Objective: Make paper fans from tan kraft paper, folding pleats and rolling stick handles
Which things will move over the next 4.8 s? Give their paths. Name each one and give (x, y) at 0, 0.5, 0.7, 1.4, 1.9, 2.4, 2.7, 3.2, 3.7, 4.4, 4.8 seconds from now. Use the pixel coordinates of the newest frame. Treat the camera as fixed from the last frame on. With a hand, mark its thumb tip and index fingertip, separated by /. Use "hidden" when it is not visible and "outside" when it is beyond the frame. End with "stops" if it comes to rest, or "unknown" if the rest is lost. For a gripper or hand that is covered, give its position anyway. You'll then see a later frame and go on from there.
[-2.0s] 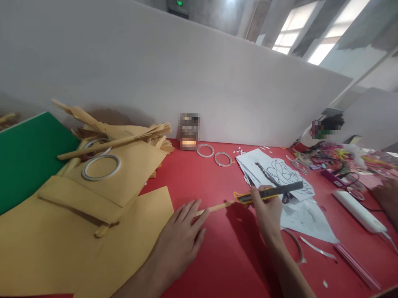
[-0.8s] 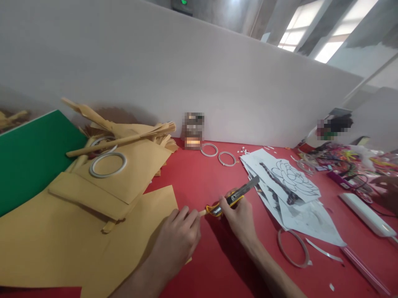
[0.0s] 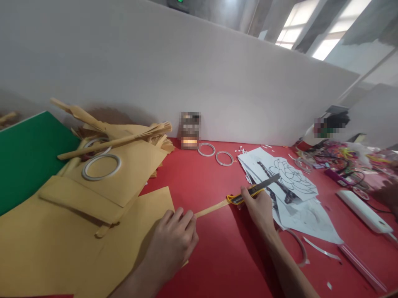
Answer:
yellow utility knife: (251, 192) (270, 187) (254, 183) (247, 195) stops
pleated tan kraft paper strip: (199, 214) (201, 214) (199, 213) (195, 207) (184, 239) (185, 239) (181, 243) (180, 244) (178, 245) (192, 222) (193, 215)
left hand: (191, 226)/(194, 225) (194, 220)/(195, 222) (183, 220)/(195, 214) (187, 214)/(192, 215) (200, 213)/(199, 224) (204, 216)/(198, 229) (201, 210)/(197, 230) (201, 212)/(195, 231) (198, 211)/(197, 228) (201, 218)/(200, 230) (194, 210)/(196, 227)
right hand: (242, 186)/(241, 201) (259, 179)/(257, 185) (249, 188)/(246, 178) (214, 187)/(211, 194) (204, 203)/(197, 201) (202, 199)/(206, 215) (203, 201)/(201, 215) (203, 198)/(203, 216) (202, 201)/(202, 218) (219, 189)/(221, 203) (229, 183)/(229, 196)

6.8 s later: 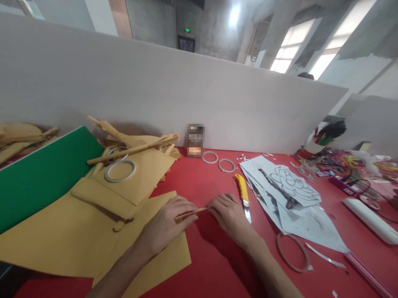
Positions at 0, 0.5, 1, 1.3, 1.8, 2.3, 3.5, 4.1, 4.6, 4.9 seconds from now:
pleated tan kraft paper strip: (201, 210) (200, 211) (201, 218) (199, 220) (198, 221) (198, 220) (199, 219) (204, 217) (212, 217) (210, 217)
left hand: (196, 215)/(199, 212) (193, 208)/(192, 217) (195, 216)/(192, 225) (199, 219)/(190, 229) (186, 221)/(186, 230) (178, 223)/(188, 226) (176, 229)/(186, 225) (188, 237)/(194, 216) (212, 235)/(219, 211) (213, 235)/(220, 211)
right hand: (211, 207)/(208, 212) (216, 209)/(214, 213) (212, 215)/(208, 220) (208, 218)/(202, 222) (212, 217)/(208, 224) (221, 214)/(213, 218) (231, 221)/(221, 213) (232, 224)/(222, 212) (227, 214)/(224, 217) (224, 213)/(223, 213)

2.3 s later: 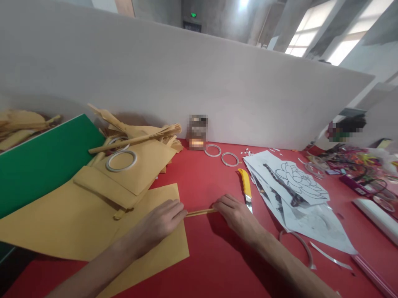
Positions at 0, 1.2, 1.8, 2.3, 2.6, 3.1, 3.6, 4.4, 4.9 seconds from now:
pleated tan kraft paper strip: (197, 213) (198, 212) (204, 210) (212, 211) (209, 210) (208, 209) (208, 209) (195, 213) (191, 214)
left hand: (177, 215)/(187, 218) (175, 221)/(185, 218) (187, 229)/(194, 209) (212, 229)/(219, 205) (212, 229)/(220, 205) (211, 228)/(220, 207) (210, 228)/(219, 205) (172, 235)/(189, 218) (162, 239)/(180, 218)
right hand: (221, 209)/(213, 212) (231, 215)/(221, 207) (232, 218)/(222, 206) (228, 209)/(224, 211) (224, 207)/(223, 208) (226, 204)/(223, 206) (226, 223)/(215, 205) (202, 227)/(206, 204) (213, 226)/(205, 208)

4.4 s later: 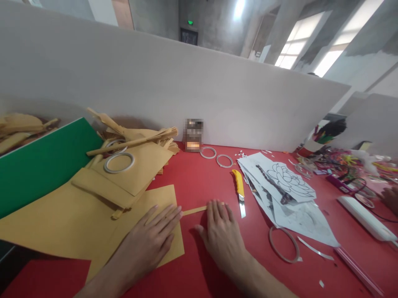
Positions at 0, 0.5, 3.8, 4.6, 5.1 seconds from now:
pleated tan kraft paper strip: (191, 212) (187, 212) hidden (201, 201) (200, 202)
left hand: (169, 233)/(185, 216) (159, 237)/(177, 216) unknown
right hand: (197, 225)/(202, 203) (208, 224)/(201, 207) (226, 195)/(223, 206) (211, 186)/(209, 195) (214, 183)/(213, 191)

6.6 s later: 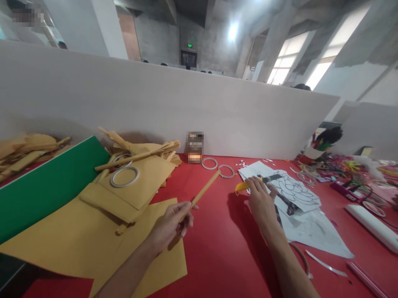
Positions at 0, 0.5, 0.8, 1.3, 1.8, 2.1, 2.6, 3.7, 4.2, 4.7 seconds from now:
yellow utility knife: (256, 183) (257, 192) stops
pleated tan kraft paper strip: (195, 201) (203, 208) (201, 213) (200, 214) (202, 212) (203, 211) (208, 209) (204, 211) (200, 217) (196, 220)
left hand: (191, 202)/(196, 210) (200, 211)/(199, 222) (203, 216)/(204, 227) (201, 214)/(200, 231) (201, 213)/(201, 229) (199, 213)/(202, 227) (203, 218)/(204, 208) (201, 214)/(201, 204) (201, 214)/(201, 207) (201, 212)/(201, 211)
right hand: (255, 193)/(244, 181) (212, 197)/(209, 198) (208, 202)/(206, 210) (213, 196)/(214, 208) (225, 189)/(225, 196) (232, 186)/(231, 190) (230, 187)/(229, 193) (212, 201)/(210, 201) (207, 205)/(206, 212) (203, 209)/(204, 217)

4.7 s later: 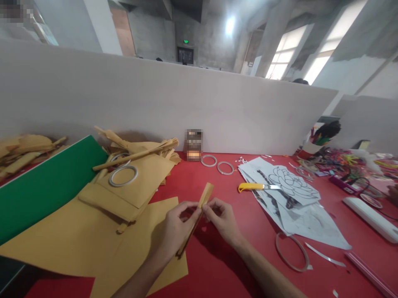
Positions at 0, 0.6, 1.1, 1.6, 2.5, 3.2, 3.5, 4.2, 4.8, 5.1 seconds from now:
pleated tan kraft paper strip: (197, 217) (199, 217) (202, 218) (197, 210) (200, 213) (207, 195) (208, 198) (200, 194) (201, 199) (203, 199)
left hand: (202, 209)/(201, 208) (200, 205)/(195, 212) (201, 210)/(196, 216) (199, 205)/(194, 211) (197, 205)/(189, 210) unknown
right hand: (203, 205)/(205, 213) (206, 201)/(207, 210) (205, 203)/(205, 208) (197, 216)/(200, 214) (203, 205)/(205, 212) (212, 185)/(212, 189) (209, 179)/(208, 180) (211, 199)/(206, 202) (207, 202)/(204, 205) (210, 210)/(208, 214)

